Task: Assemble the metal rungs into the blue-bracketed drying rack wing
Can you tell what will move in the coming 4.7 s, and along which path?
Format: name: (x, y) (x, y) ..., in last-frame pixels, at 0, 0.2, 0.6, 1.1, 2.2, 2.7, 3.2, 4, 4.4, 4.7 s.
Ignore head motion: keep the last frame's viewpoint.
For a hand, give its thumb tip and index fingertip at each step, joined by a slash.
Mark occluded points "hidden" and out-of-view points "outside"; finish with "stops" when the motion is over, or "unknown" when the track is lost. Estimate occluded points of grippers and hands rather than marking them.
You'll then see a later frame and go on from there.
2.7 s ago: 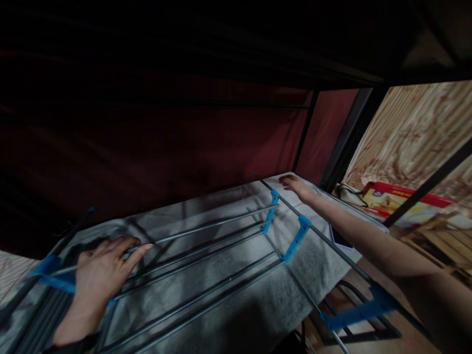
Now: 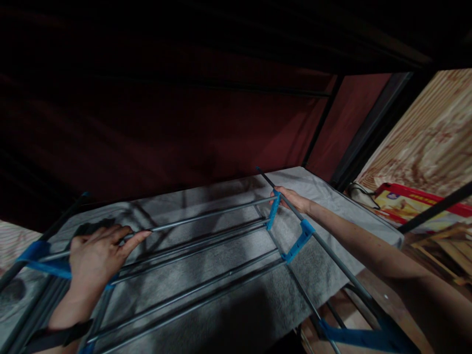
left hand: (141, 231)/(135, 235) (145, 231)/(133, 234) (143, 237)/(136, 225) (194, 270)/(199, 263) (210, 251)/(209, 250) (211, 251)/(210, 251) (211, 249)/(210, 252) (212, 247)/(213, 247) (213, 247)/(211, 251) (198, 258)/(196, 258)
right hand: (273, 188)/(272, 195) (273, 188)/(272, 195) (274, 188)/(271, 197) (244, 163)/(244, 169) (270, 233)/(268, 227) (271, 236)/(269, 227) (271, 236)/(268, 229) (270, 236)/(268, 227) (269, 236)/(268, 231) (269, 237)/(270, 233)

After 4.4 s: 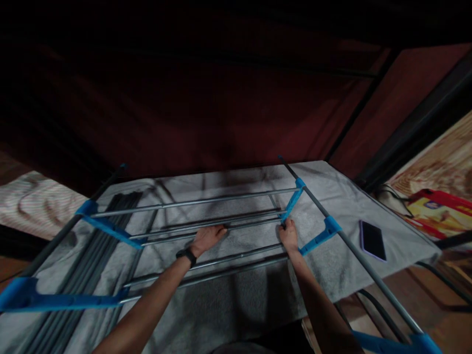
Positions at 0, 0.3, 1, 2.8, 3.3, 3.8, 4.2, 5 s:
silver metal rung: (223, 228) (216, 233) (219, 232) (215, 232) (214, 232) (217, 233) (218, 234) (217, 231)
left hand: (227, 230)/(225, 233) (213, 237)/(211, 237) (210, 237)/(208, 240) (210, 233)/(211, 234) (211, 232)/(209, 241) (210, 240)/(207, 240) (210, 239)/(208, 240) (205, 240)/(208, 231)

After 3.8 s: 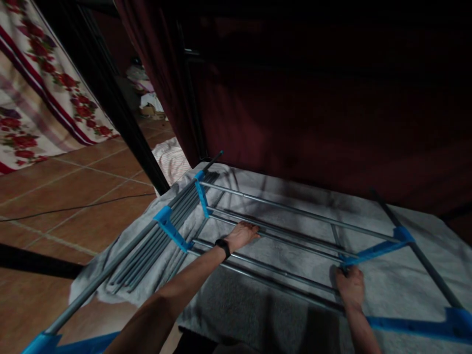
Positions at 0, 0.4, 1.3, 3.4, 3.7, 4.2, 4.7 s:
silver metal rung: (265, 234) (265, 235) (267, 232) (274, 254) (270, 252) (273, 254) (274, 256)
left hand: (258, 237)/(255, 235) (259, 236)/(255, 235) (256, 234)/(259, 228) (236, 246)/(237, 248) (236, 245)/(237, 248) (235, 244)/(237, 247) (216, 240)/(220, 236)

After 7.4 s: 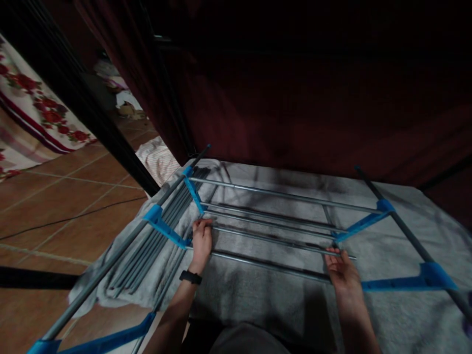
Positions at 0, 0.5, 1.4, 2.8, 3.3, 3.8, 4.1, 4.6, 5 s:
left hand: (207, 228)/(213, 223) (216, 231)/(221, 226) (234, 237)/(235, 235) (237, 240)/(234, 238) stops

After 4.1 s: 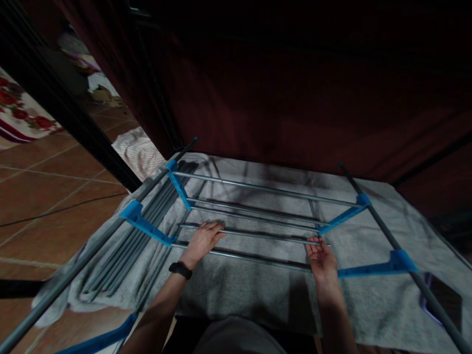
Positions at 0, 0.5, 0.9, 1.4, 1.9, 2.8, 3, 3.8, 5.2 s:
left hand: (225, 234)/(224, 233) (225, 235)/(224, 235) (225, 235)/(224, 236) (227, 236)/(223, 234) (227, 236)/(221, 235) (224, 230)/(232, 230) (232, 233)/(237, 227) (238, 239)/(232, 237) (224, 233)/(225, 230)
right hand: (320, 242)/(322, 242) (319, 242)/(322, 243) (331, 244)/(324, 246) (332, 244)/(323, 246) (332, 245)/(325, 247) (312, 241)/(313, 241) (313, 240)/(313, 242) (311, 241)/(312, 243) (311, 226)/(310, 229)

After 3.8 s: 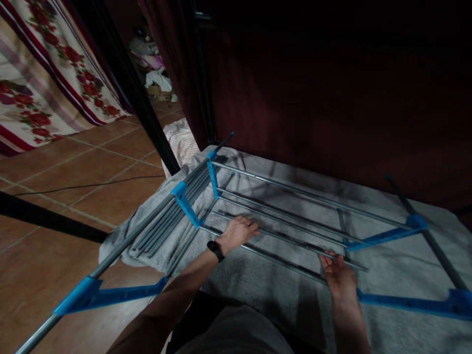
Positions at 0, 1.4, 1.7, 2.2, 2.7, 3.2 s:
silver metal rung: (279, 237) (277, 224) (273, 224) (272, 225) (272, 221) (276, 214)
left hand: (259, 233)/(253, 230) (247, 225)/(248, 223) (246, 226)/(249, 223) (253, 226)/(250, 220) (254, 221)/(248, 216) (254, 214)/(252, 210)
right hand: (336, 253)/(337, 256) (341, 236)/(340, 240) (346, 237)/(341, 240) (348, 236)/(344, 241) (346, 232)/(344, 236) (345, 223)/(347, 224)

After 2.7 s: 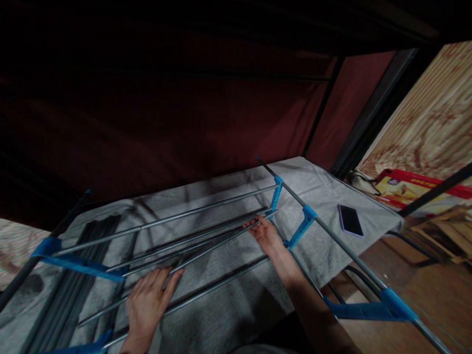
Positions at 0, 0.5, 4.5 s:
silver metal rung: (198, 257) (197, 246) (187, 238)
left hand: (179, 273)/(172, 272) (175, 267)/(172, 262) unknown
right hand: (257, 216)/(257, 219) (253, 210)/(254, 209) (97, 277)/(102, 272)

